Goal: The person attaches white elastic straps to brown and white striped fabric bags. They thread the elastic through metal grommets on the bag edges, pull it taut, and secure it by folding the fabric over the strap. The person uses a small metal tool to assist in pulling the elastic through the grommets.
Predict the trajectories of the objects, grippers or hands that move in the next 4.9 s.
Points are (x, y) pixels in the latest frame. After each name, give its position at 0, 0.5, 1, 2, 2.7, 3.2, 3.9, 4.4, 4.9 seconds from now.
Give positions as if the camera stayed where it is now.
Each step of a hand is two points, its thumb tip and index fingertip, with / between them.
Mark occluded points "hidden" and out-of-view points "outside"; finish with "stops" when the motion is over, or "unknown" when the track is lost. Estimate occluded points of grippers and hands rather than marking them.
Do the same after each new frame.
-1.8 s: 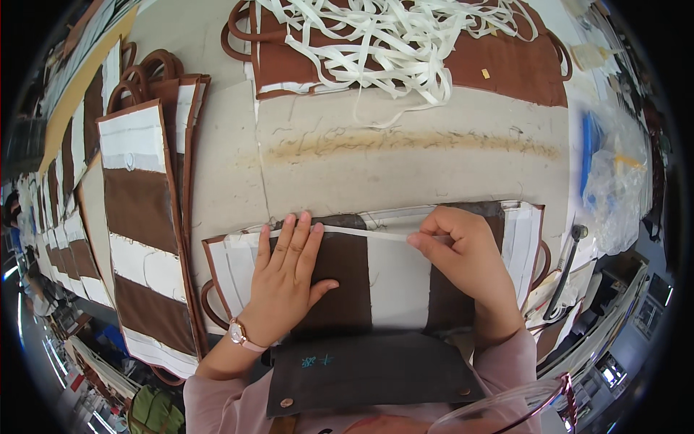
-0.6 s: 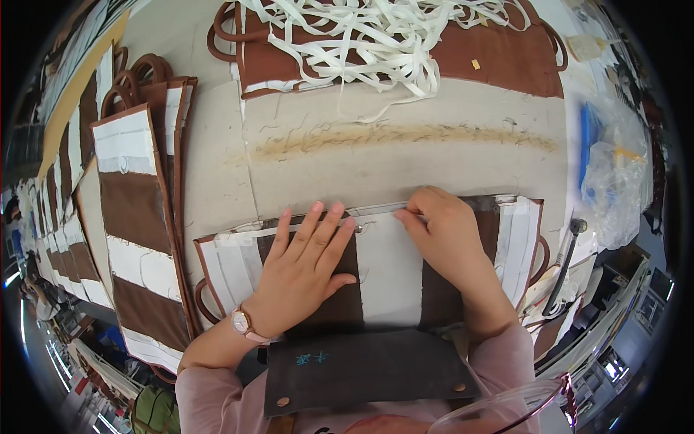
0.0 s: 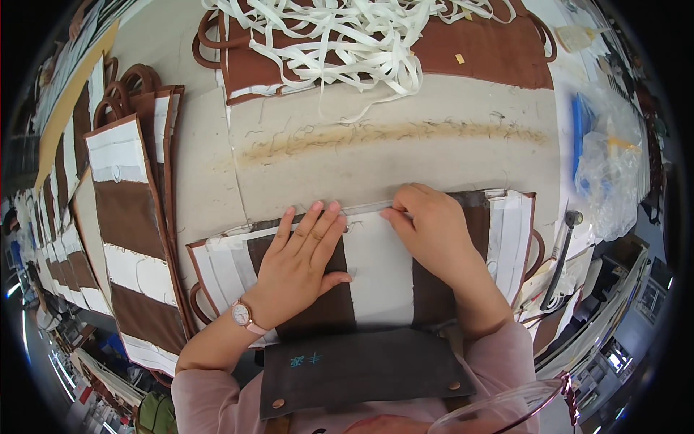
white elastic strap: (361, 209) (363, 208) (381, 210) (386, 208) (387, 207) stops
left hand: (346, 279)/(340, 220) (344, 279)/(343, 219) (364, 267)/(372, 212) (364, 266)/(377, 211) (406, 256)/(435, 201) (410, 255)/(436, 201) unknown
right hand: (387, 213)/(404, 214) (386, 211)/(398, 208) (446, 221)/(458, 220) (448, 197)/(459, 201) (446, 197)/(459, 201) (495, 202)/(500, 206) (493, 200)/(500, 206) stops

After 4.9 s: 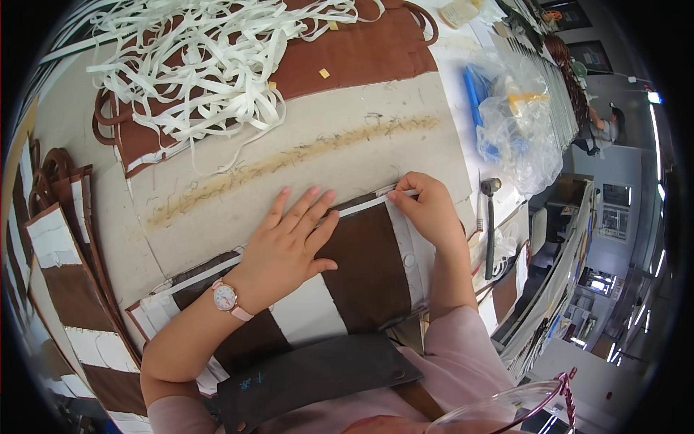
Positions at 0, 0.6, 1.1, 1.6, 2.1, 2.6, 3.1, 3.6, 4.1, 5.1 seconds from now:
white elastic strap: (290, 229) (289, 229) (287, 233) (284, 235) (286, 232) (288, 231) (287, 230) (287, 230) (286, 231) (268, 232)
left hand: (329, 268)/(332, 216) (357, 248)/(372, 203) (365, 242)/(378, 199) unknown
right hand: (390, 195)/(401, 196) (388, 194)/(400, 193) (412, 195)/(418, 198) (406, 192)/(414, 191) (400, 214)/(405, 193) (405, 198)/(412, 186) (406, 195)/(412, 187) (403, 191)/(410, 190) (408, 188)/(413, 187) (403, 201)/(404, 181)

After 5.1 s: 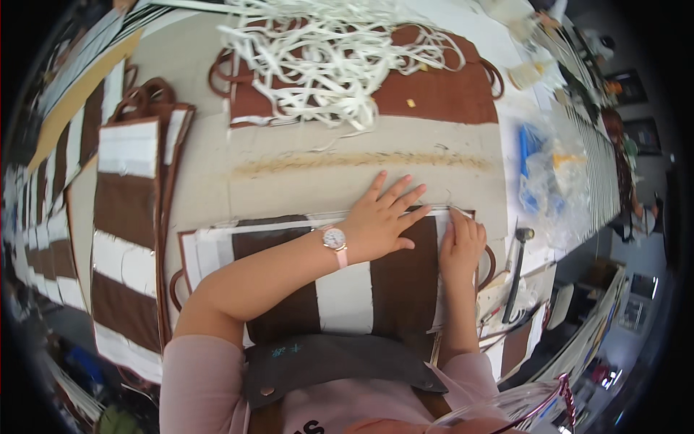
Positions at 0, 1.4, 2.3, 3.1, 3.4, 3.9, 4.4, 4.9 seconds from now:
brown and white striped fabric bag: (336, 280) (336, 280) (336, 280) (336, 280) (341, 283) (331, 276) (342, 268) (345, 267)
white elastic strap: (329, 221) (323, 218) (320, 221) (313, 224) (319, 222) (311, 221) (308, 222) (306, 221)
left hand: (408, 245)/(424, 207) (250, 271)/(233, 236) (242, 262)/(221, 235) (228, 260)/(215, 234) (210, 247)/(203, 231) (227, 261)/(210, 234) (228, 265)/(210, 240) (232, 266)/(210, 237)
right hand: (449, 227)/(453, 211) (253, 225)/(244, 213) (242, 224)/(236, 221) (244, 225)/(234, 221) (249, 231)/(237, 219) (225, 231)/(217, 225) (222, 228)/(212, 222) (214, 229)/(213, 222)

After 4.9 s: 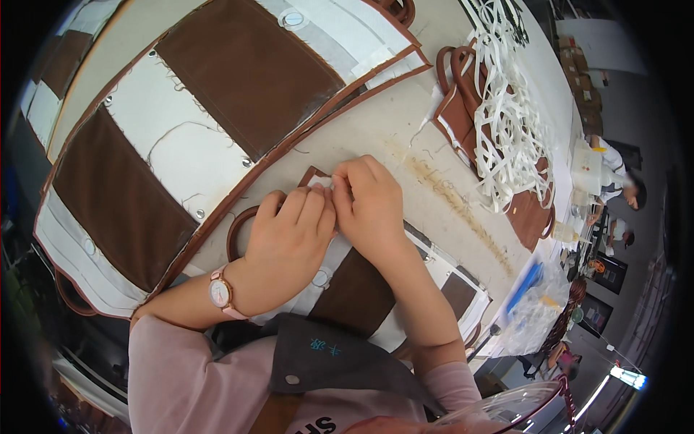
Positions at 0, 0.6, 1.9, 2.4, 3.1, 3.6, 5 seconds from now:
brown and white striped fabric bag: (400, 290) (392, 294) (373, 292) (373, 292) (373, 292) (373, 292) (380, 295)
left hand: (322, 236)/(329, 193) (320, 236)/(332, 188) (304, 222)/(322, 190) (314, 241)/(335, 198) (310, 241)/(337, 202) (292, 214)/(319, 184) (334, 189)/(338, 183)
right hand: (332, 184)/(338, 178) (345, 205)/(341, 188) (336, 209)/(341, 192) (349, 217)/(349, 201) (348, 212)/(353, 201) (450, 298)/(463, 289) (443, 293)/(470, 276)

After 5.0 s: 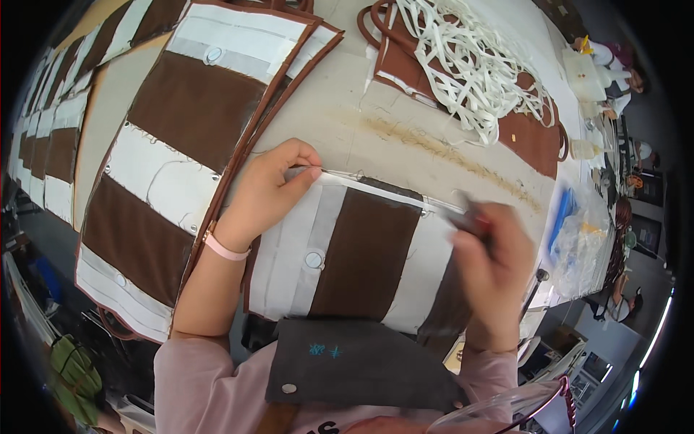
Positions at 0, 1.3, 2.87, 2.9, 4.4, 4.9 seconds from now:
small metal thread snips: (466, 220) (357, 180) (367, 201) (365, 204) (355, 217) (353, 216)
left hand: (311, 173)/(313, 166) (314, 176)/(314, 171) (317, 192)/(321, 188) (317, 195)/(322, 189) (323, 201)/(325, 196) (321, 198)/(318, 199)
right hand: (432, 241)/(464, 218) (342, 190)/(369, 196) (352, 210)/(378, 214) (353, 214)/(379, 219) (355, 202)/(349, 240) (354, 202)/(348, 236)

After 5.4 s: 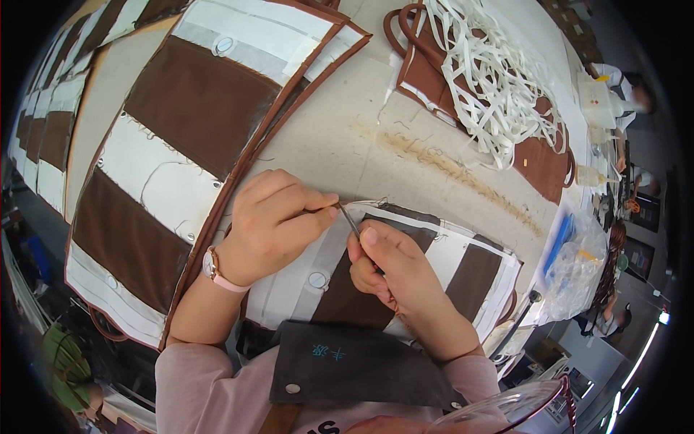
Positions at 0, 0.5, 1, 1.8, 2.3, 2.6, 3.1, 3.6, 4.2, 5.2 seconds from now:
small metal thread snips: (360, 238) (364, 242) (371, 229) (374, 212) (370, 214) (367, 215) (365, 209) (362, 209) (362, 208) (360, 203)
left hand: (327, 217)/(325, 216) (328, 218)/(327, 217) (325, 213)/(331, 209) (325, 213)/(328, 206) (326, 206)/(323, 197) (329, 203)/(324, 197) (324, 206)/(322, 195) unknown
right hand: (366, 224)/(353, 260) (374, 222)/(359, 262) (367, 240)/(372, 242) (377, 216)/(369, 243) (362, 229)/(379, 216) (360, 228)/(374, 217) (355, 227)/(372, 215) (356, 227)/(371, 216) (354, 224)/(374, 225) (348, 217)/(371, 222)

